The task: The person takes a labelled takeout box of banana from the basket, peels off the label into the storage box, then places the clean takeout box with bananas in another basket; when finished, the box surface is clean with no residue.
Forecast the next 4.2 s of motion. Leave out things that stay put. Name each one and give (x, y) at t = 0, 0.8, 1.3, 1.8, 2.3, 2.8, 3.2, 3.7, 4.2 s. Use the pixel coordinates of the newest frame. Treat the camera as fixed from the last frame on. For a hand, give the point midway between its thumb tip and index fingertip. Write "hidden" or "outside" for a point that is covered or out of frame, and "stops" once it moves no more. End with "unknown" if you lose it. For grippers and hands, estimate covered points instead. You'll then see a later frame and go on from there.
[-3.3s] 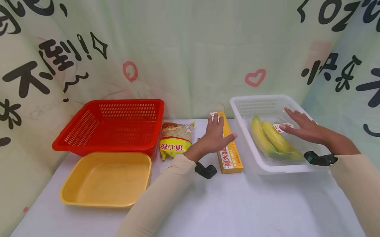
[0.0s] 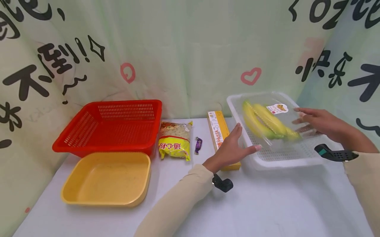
clear plastic box of bananas: hidden (261, 121) (245, 131) (235, 139) (226, 146) (215, 154) (208, 163) (202, 172) (197, 178)
white banana sticker label: hidden (267, 107) (248, 115) (238, 123) (227, 130) (217, 137) (209, 145) (203, 156) (196, 163)
left hand: (252, 134) (225, 112) (213, 105) (207, 116) (197, 128) (184, 138) (177, 147) (171, 157) (166, 167)

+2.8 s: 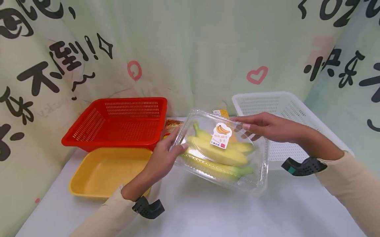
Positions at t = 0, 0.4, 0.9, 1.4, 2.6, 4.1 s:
clear plastic box of bananas: (218, 152) (212, 161) (206, 170) (200, 176) (198, 184) (199, 185)
white banana sticker label: (221, 135) (213, 144) (207, 154) (200, 161) (197, 169) (199, 172)
left hand: (188, 135) (181, 144) (175, 154) (170, 164) (168, 172) unknown
right hand: (241, 125) (233, 133) (226, 142) (218, 147) (215, 153) (199, 160)

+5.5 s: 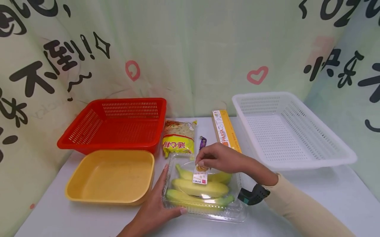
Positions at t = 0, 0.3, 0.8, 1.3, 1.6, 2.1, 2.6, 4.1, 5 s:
white banana sticker label: (201, 174) (203, 162) (197, 160) (180, 159) (168, 162) (153, 162) (145, 161) (141, 177) (141, 177)
left hand: (183, 182) (182, 183) (181, 183) (170, 176) (152, 168) (111, 168) (94, 171) (100, 174) (94, 176)
right hand: (204, 163) (206, 157) (199, 155) (183, 155) (171, 158) (158, 158) (149, 157) (141, 160) (161, 153)

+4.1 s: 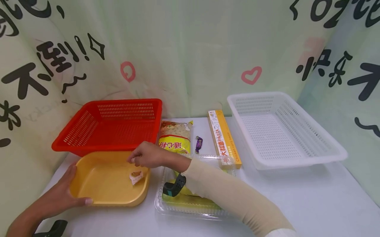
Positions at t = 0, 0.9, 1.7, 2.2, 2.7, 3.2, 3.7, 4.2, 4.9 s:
clear plastic box of bananas: (196, 189) (196, 189) (196, 189) (196, 189) (196, 189) (196, 189) (198, 186) (197, 186) (192, 181)
left hand: (96, 176) (90, 178) (134, 171) (161, 179) (174, 189) (174, 189) (174, 189) (174, 186) (167, 179)
right hand: (137, 160) (157, 153) (193, 150) (209, 148) (221, 149) (229, 153) (230, 159) stops

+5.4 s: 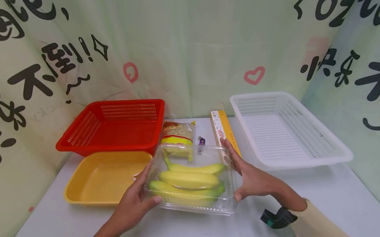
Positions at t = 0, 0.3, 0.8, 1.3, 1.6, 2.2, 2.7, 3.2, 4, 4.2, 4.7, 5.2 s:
clear plastic box of bananas: (190, 178) (186, 174) (177, 160) (168, 147) (162, 140) (151, 133) (140, 126) (133, 121) (126, 120) (125, 119) (125, 123) (126, 124)
left hand: (164, 176) (159, 173) (148, 162) (139, 150) (134, 145) (123, 136) (113, 129) (109, 124) (105, 122) (104, 121) (108, 124) (112, 126)
right hand: (233, 162) (228, 157) (220, 146) (212, 134) (207, 131) (189, 128) (178, 121) (169, 115) (159, 114) (157, 114) (155, 119) (155, 121)

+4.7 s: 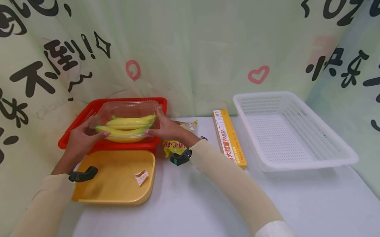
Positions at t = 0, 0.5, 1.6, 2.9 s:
clear plastic box of bananas: (127, 122) (128, 123) (128, 125) (129, 129)

